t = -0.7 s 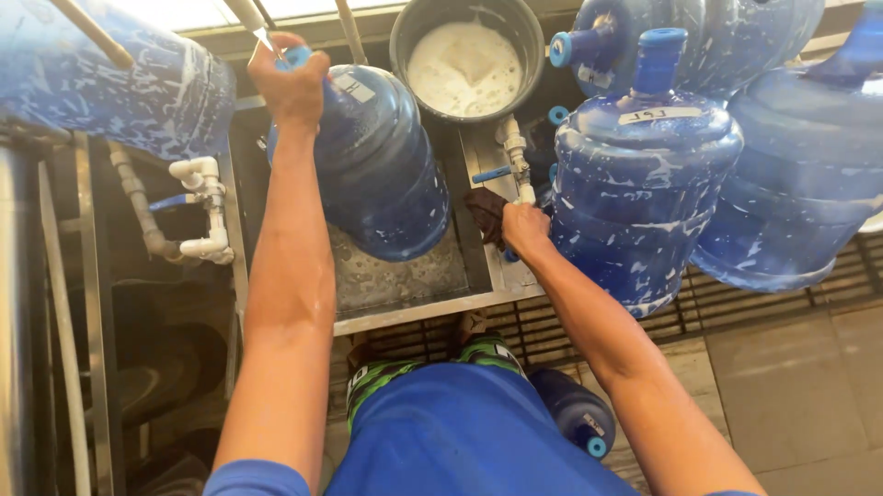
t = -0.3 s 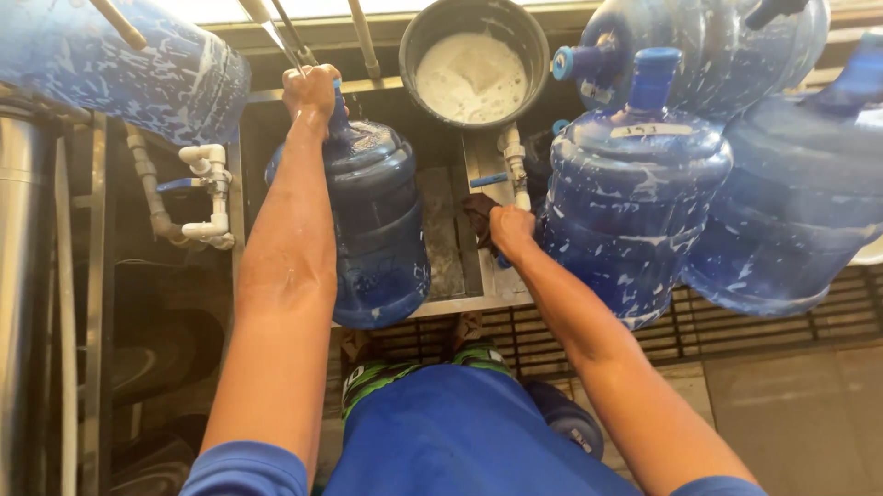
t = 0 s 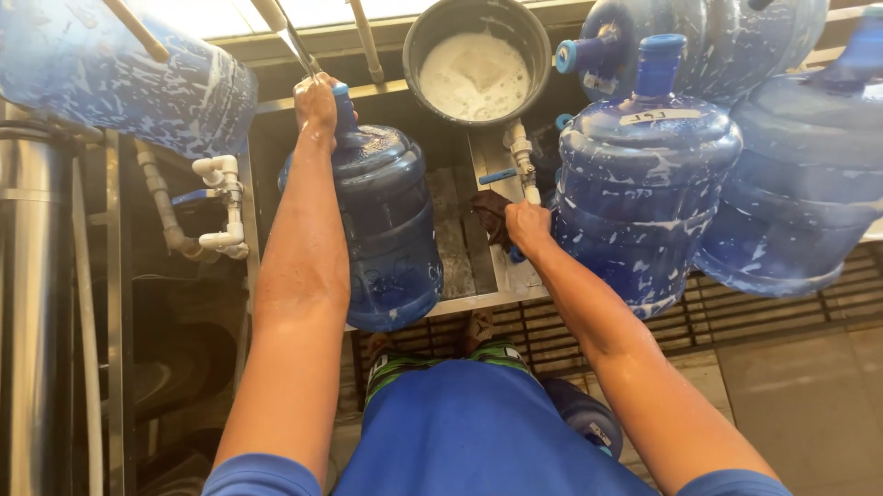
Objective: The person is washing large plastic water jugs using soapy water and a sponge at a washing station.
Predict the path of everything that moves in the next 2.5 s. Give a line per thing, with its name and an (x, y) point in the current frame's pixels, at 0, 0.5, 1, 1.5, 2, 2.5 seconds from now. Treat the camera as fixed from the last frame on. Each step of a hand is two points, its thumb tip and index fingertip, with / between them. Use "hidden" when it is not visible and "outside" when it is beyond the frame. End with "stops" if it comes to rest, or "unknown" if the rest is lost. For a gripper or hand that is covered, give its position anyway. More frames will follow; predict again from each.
large blue plastic water jug: (379, 220) (363, 225) (309, 244) (267, 253) (248, 255) (252, 245)
left hand: (329, 77)/(338, 84) (308, 87)/(327, 90) (241, 104)/(256, 98) (198, 115)/(216, 123) (214, 132)/(234, 135) (211, 121)/(235, 119)
right hand: (517, 216)/(515, 218) (516, 224)/(515, 223) (425, 177)/(434, 174) (264, 46)/(270, 66) (279, 65)/(275, 75) (269, 68)/(270, 74)

